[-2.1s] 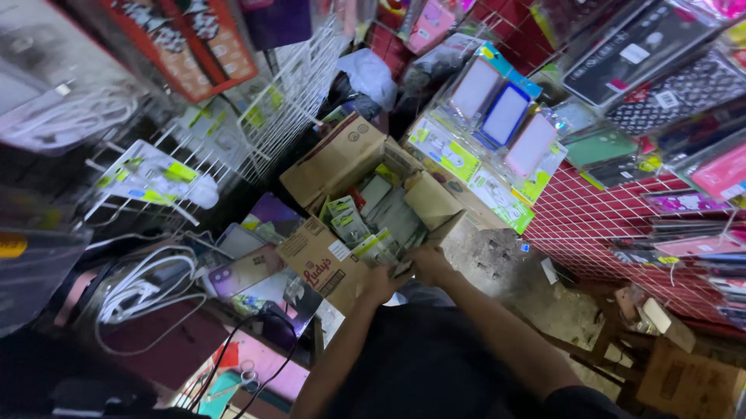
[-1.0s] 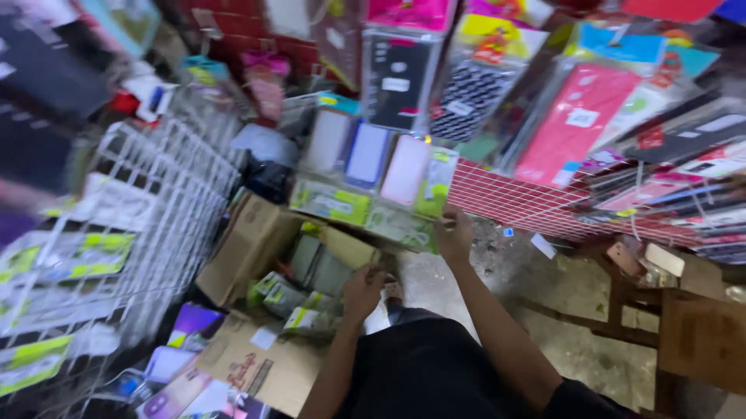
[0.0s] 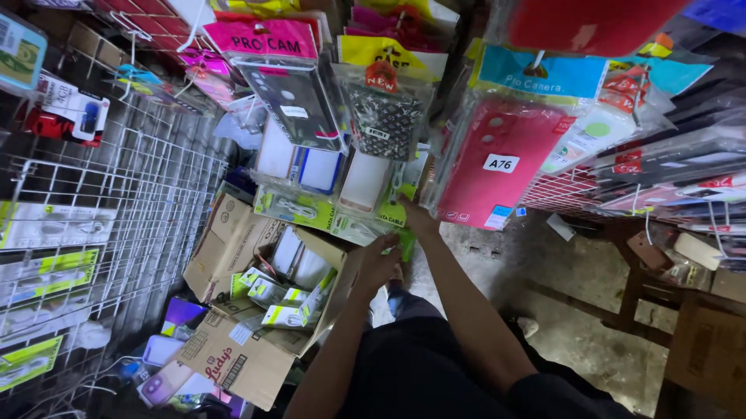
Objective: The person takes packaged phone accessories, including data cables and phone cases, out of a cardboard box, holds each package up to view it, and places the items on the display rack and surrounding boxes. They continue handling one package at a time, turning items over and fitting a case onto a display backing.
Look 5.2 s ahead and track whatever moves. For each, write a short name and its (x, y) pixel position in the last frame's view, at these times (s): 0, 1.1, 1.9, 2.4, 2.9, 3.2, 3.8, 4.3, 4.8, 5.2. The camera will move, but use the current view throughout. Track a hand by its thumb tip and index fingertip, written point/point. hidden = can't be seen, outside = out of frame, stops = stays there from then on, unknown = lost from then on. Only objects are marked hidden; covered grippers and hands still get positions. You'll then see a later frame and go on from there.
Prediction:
lime-green and white data cable package: (402, 190) (410, 242) (246, 316) (220, 333) (157, 329) (118, 329) (77, 398) (53, 405) (73, 390) (77, 389)
left hand: (398, 249)/(396, 238) (379, 261)/(390, 258) (254, 323)/(260, 315) (245, 330)/(238, 320) (176, 331)/(160, 322) (114, 330)/(112, 318) (53, 411)/(57, 379) outside/(31, 385) (56, 391)/(57, 360) (64, 382)/(74, 358)
right hand: (400, 196)/(401, 194) (422, 260)/(421, 250) (247, 364)/(246, 335) (198, 365)/(217, 347) (158, 347)/(163, 329) (134, 317)/(110, 299) outside outside (5, 371)/outside (50, 388)/outside

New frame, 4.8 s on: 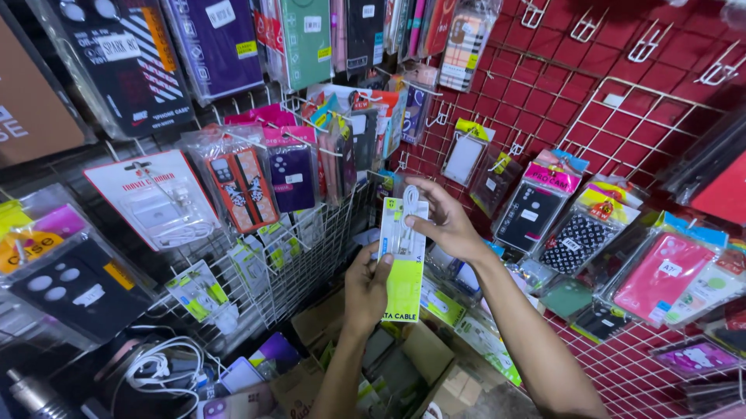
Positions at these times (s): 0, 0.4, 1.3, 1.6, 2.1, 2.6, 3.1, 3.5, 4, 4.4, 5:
lime-green and white data cable package: (402, 258) (395, 263) (394, 329) (406, 371) (416, 403) (418, 389) (407, 388) (407, 388) (407, 388) (407, 388) hidden
white cable package with bright green end: (490, 347) (490, 347) (490, 347) (490, 347) (490, 347) (490, 347) (492, 336) (488, 336) (480, 356) (450, 356) (417, 342)
left hand: (389, 255)/(392, 243) (381, 258)/(387, 251) (385, 320)/(386, 315) (394, 366)/(395, 359) outside (422, 405)/(424, 392) (476, 356)/(475, 353) (481, 357)/(482, 356) (487, 373)/(488, 366) (449, 361)/(450, 365) (414, 334)/(414, 341)
right hand: (408, 224)/(408, 183) (396, 250)/(393, 214) (396, 329)/(397, 304) (408, 376)/(411, 346) outside/(423, 393) (438, 404)/(432, 383) (507, 360)/(503, 345) (514, 365)/(507, 350) (505, 370)/(502, 351) (477, 352)/(476, 339) (433, 324)/(432, 303)

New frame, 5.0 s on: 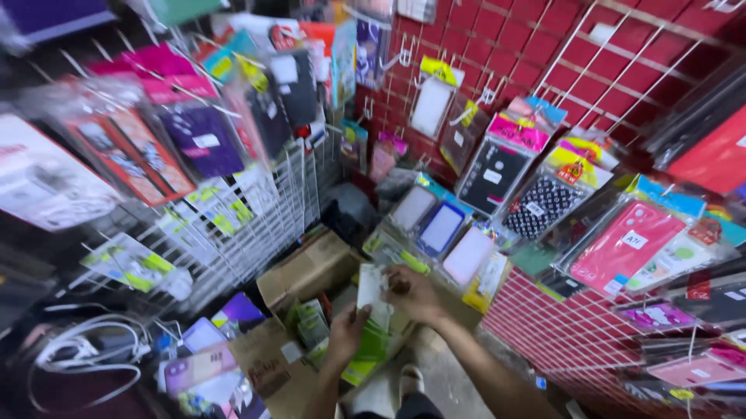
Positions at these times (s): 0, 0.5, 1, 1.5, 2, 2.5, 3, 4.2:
white cable package with bright green end: (373, 312) (373, 266) (363, 231) (363, 223) (370, 231) (359, 224) (360, 243) (323, 298)
left hand: (367, 307)/(368, 312) (360, 266)/(367, 262) (344, 235)/(358, 228) (340, 227)/(354, 219) (347, 231)/(364, 227) (330, 220)/(352, 214) (340, 238)/(353, 234) (323, 321)/(318, 307)
right hand: (384, 298)/(384, 276) (386, 207)/(389, 185) (378, 160)/(382, 129) (364, 191)/(372, 154) (360, 212)/(370, 144) (342, 246)/(344, 189) (349, 271)/(348, 225) (330, 318)/(333, 289)

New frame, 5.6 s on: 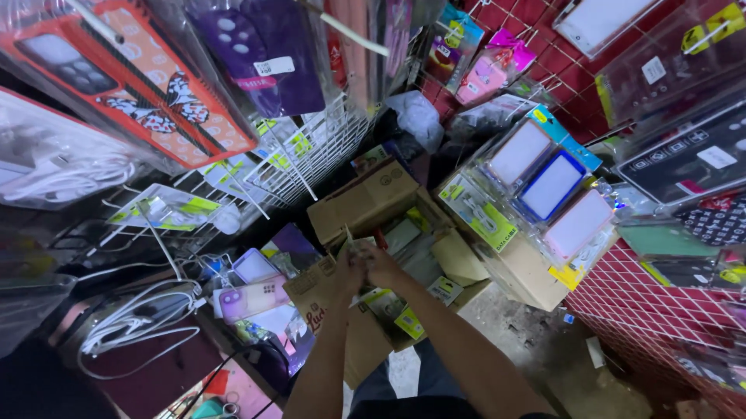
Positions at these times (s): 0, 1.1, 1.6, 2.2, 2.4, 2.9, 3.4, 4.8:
white cable package with bright green end: (359, 258) (370, 263) (367, 263) (399, 272) (389, 268) (386, 262) (386, 262) hidden
lime-green and white data cable package: (477, 213) (477, 213) (477, 213) (477, 213) (477, 213) (477, 213) (463, 220) (424, 266)
left hand: (361, 256)/(359, 251) (339, 263)/(334, 249) (341, 256)/(342, 249) (389, 273)/(390, 240) (388, 286)/(388, 264) (429, 296)/(425, 280) (453, 240)/(454, 242) (419, 282)/(422, 275)
right hand: (364, 272)/(358, 242) (392, 276)/(394, 251) (381, 282)/(385, 261) (432, 316)/(427, 303) (446, 321)/(440, 307) (510, 300)/(508, 293) (484, 263)/(492, 232) (441, 291)/(448, 267)

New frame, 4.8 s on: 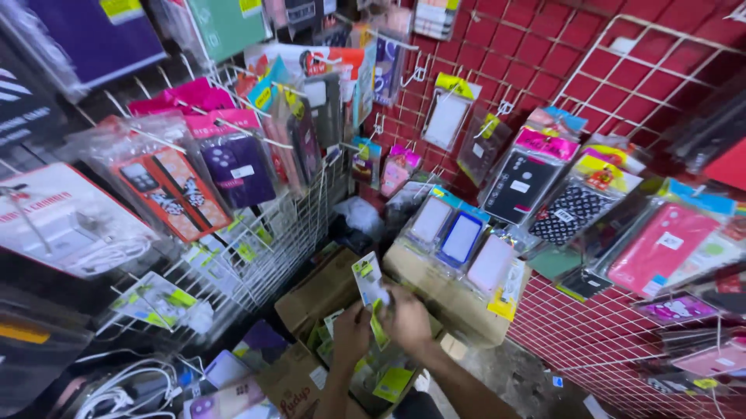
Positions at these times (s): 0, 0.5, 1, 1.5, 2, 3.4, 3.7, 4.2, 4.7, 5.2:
lime-green and white data cable package: (374, 298) (388, 287) (394, 271) (400, 286) (410, 297) (406, 299) (405, 301) (387, 291) (362, 311) (347, 343)
left hand: (369, 307)/(372, 304) (371, 290)/(380, 286) (376, 279)/(389, 271) (380, 288)/(397, 281) (390, 297)/(405, 287) (388, 294)/(401, 289) (383, 291)/(397, 287) (364, 283)/(377, 276) (350, 320)/(358, 315) (338, 346)/(337, 342)
right hand: (384, 307)/(385, 286) (397, 232)/(400, 219) (396, 207)/(393, 190) (400, 243)/(406, 168) (406, 241)/(400, 198) (407, 254)/(412, 214) (404, 263)/(409, 229) (380, 299)/(378, 265) (377, 330)/(372, 300) (359, 355)/(353, 328)

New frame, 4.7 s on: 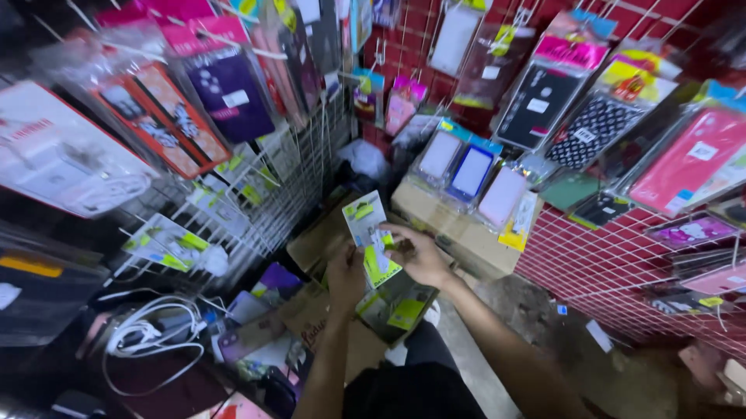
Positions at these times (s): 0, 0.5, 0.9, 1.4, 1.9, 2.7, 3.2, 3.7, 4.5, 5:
lime-green and white data cable package: (372, 239) (358, 275) (345, 280) (353, 278) (352, 263) stops
yellow and white cable package: (520, 220) (520, 220) (520, 220) (520, 220) (520, 220) (525, 209) (528, 211) (523, 222) (507, 273) (449, 270)
left hand: (361, 247)/(368, 242) (350, 276)/(349, 273) (337, 286)/(321, 273) (361, 300)/(361, 295) (427, 275)/(430, 273) (517, 248)/(523, 238) (527, 249)/(530, 232) (515, 250)/(513, 247) (500, 294)/(495, 275) (445, 291)/(440, 274)
right hand: (388, 255)/(381, 227) (370, 282)/(363, 259) (364, 297)/(355, 269) (386, 298)/(384, 285) (495, 286)/(492, 279) (522, 232)/(527, 211) (520, 232)/(530, 224) (530, 241)/(541, 227) (520, 313)/(523, 298) (469, 301)/(469, 275)

